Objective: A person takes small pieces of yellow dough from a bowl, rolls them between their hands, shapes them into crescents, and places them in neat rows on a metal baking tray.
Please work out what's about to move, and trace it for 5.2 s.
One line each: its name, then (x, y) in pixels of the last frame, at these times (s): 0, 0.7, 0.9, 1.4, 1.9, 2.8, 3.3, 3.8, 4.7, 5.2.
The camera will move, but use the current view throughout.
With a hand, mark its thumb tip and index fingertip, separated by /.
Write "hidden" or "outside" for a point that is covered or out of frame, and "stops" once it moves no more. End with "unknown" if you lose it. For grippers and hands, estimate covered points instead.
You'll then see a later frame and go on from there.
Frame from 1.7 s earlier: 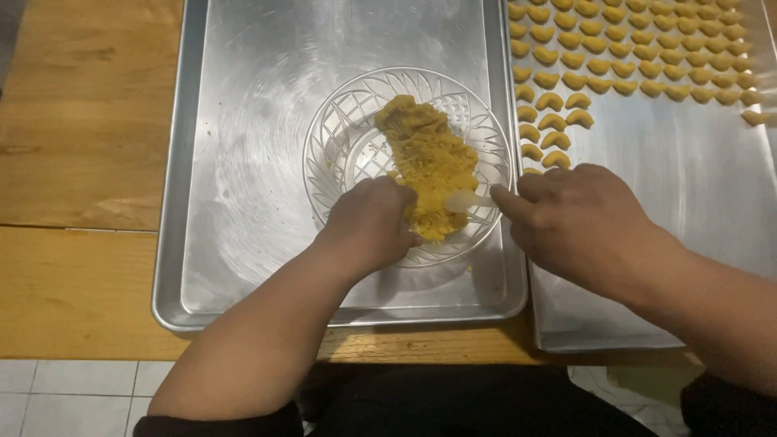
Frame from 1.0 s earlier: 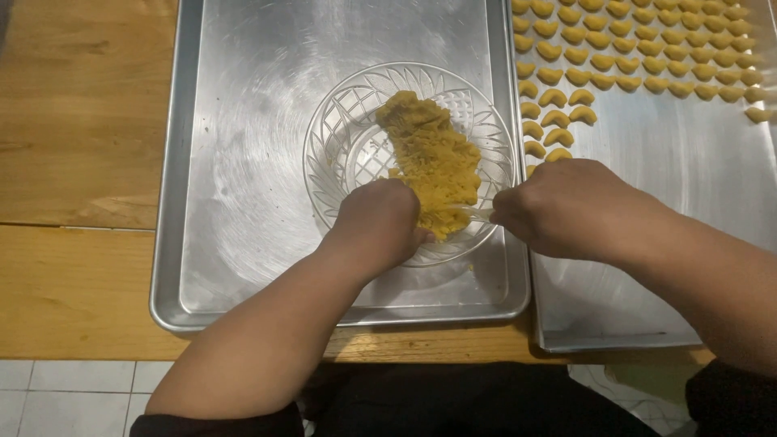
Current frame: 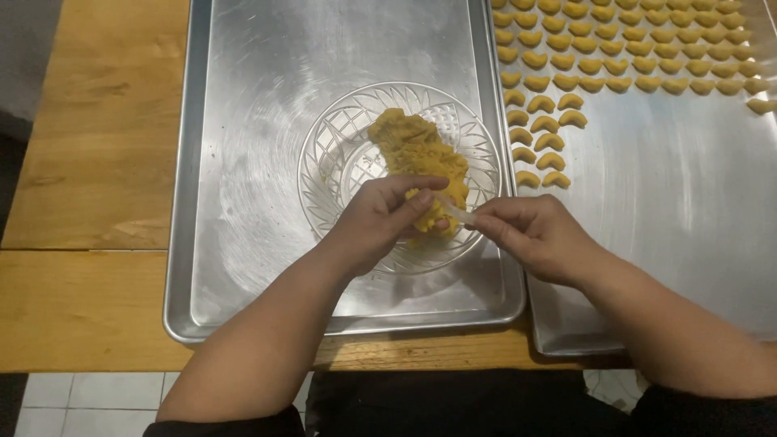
small translucent plastic spoon: (463, 215) (455, 220) (463, 208) (459, 218) (468, 209) (461, 221) (469, 184) (443, 221) (471, 225) (489, 227)
small yellow dough piece: hidden (410, 198) (409, 197) (408, 195) (406, 192) (396, 186) (391, 182) hidden hidden hidden
left hand: (427, 193)/(441, 181) (441, 192)/(439, 190) (464, 226)/(433, 157) (426, 188)/(429, 182) (436, 196)/(417, 168) (446, 216)/(434, 174) (389, 192)/(406, 173) (385, 155)/(384, 189) (379, 224)/(465, 172) (374, 177)/(472, 148)
right hand: (476, 215)/(458, 222) (468, 223)/(451, 233) (478, 209)/(461, 232) (478, 220)/(459, 245) (484, 213)/(468, 240) (473, 226)/(459, 242) (489, 207)/(487, 201) (446, 243)/(447, 195) (417, 249)/(438, 195) (415, 352)/(420, 266)

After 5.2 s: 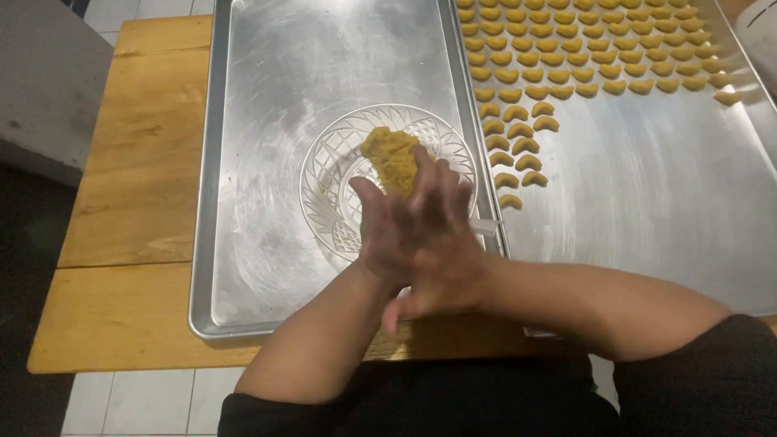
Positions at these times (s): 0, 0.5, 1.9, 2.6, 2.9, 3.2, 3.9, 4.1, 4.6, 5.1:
small yellow dough piece: hidden hidden (418, 216) (506, 214) (519, 215) (568, 193) (538, 200) stops
left hand: (352, 175)/(430, 146) (355, 189)/(452, 158) (348, 168)/(434, 140) (496, 219)/(499, 192) (516, 232)/(507, 192) (518, 239)/(531, 221) (544, 273)/(535, 231) (542, 272)/(530, 232) stops
right hand: (388, 314)/(378, 232) (410, 174)/(455, 98) (433, 220)/(437, 195) (507, 218)/(508, 201) (523, 220)/(523, 203) (570, 196)/(573, 185) (545, 197)/(542, 191) (546, 200)/(546, 189) (541, 195)/(543, 189) (557, 199)/(554, 191)

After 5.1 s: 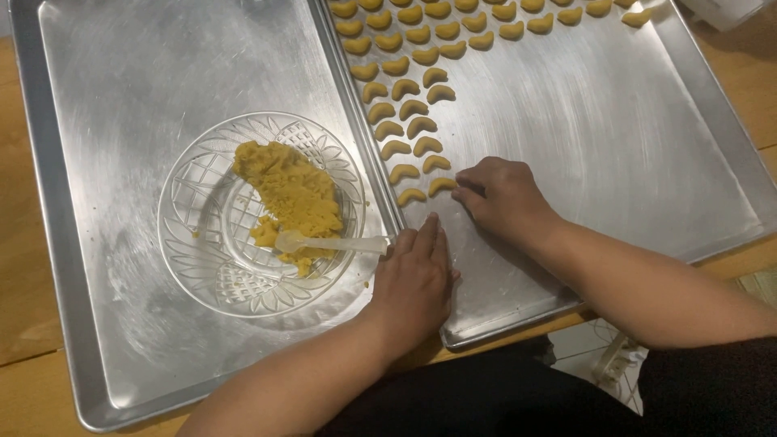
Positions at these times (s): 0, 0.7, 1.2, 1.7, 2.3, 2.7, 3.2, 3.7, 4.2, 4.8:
small translucent plastic spoon: (331, 243) (331, 243) (331, 243) (321, 240) (329, 218) (337, 222) (348, 227) (351, 226) (353, 225) (347, 235)
left hand: (456, 269)/(437, 231) (454, 271)/(438, 231) (439, 309)/(447, 275) (259, 247)/(255, 210) (289, 276)/(256, 228) (298, 269)/(256, 219) (292, 261)/(291, 204) (312, 251)/(293, 196) (311, 249)/(292, 202) (287, 230)/(287, 228)
right hand: (461, 184)/(459, 174) (450, 192)/(457, 180) (450, 185)/(455, 160) (340, 258)/(317, 242) (352, 239)/(347, 228) (338, 261)/(347, 253) (335, 229)/(354, 249) (339, 228)/(349, 243) (341, 226)/(350, 243) (335, 229)/(340, 251)

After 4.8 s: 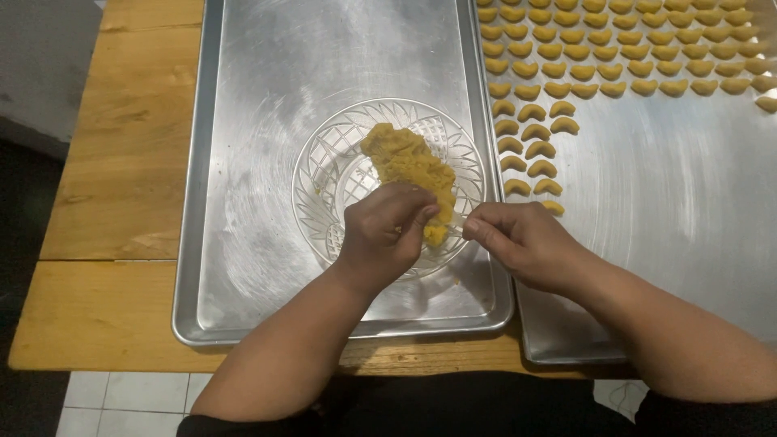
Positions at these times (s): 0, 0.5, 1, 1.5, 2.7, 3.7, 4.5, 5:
small translucent plastic spoon: (456, 229) (463, 218) (456, 227) (432, 230) hidden hidden hidden hidden
left hand: (437, 205)/(437, 202) (403, 211)/(420, 193) (443, 219)/(438, 194) (380, 179)/(384, 187) (427, 142)/(493, 126) (369, 161)/(475, 147) (415, 154)/(481, 162) (380, 164)/(490, 156)
right hand: (470, 216)/(462, 240) (476, 214)/(465, 229) (466, 234)/(453, 232) (453, 227)/(438, 213) (419, 249)/(413, 101) (394, 334)/(380, 246) (395, 350)/(379, 256) (414, 331)/(405, 235)

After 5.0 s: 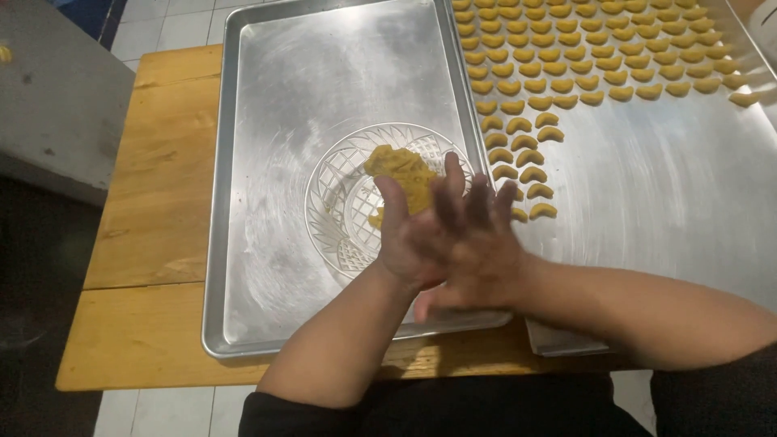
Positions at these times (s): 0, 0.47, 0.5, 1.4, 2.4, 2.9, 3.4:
left hand: (379, 174)/(474, 159) (379, 172)/(484, 148) (385, 175)/(488, 149) (375, 174)/(469, 142) (395, 226)/(458, 153) (425, 244)/(441, 177) (411, 185)/(470, 165)
right hand: (417, 315)/(401, 228) (423, 293)/(431, 192) (427, 272)/(445, 166) (458, 202)/(463, 108) (434, 196)/(470, 111) (409, 293)/(408, 214) (414, 333)/(395, 226)

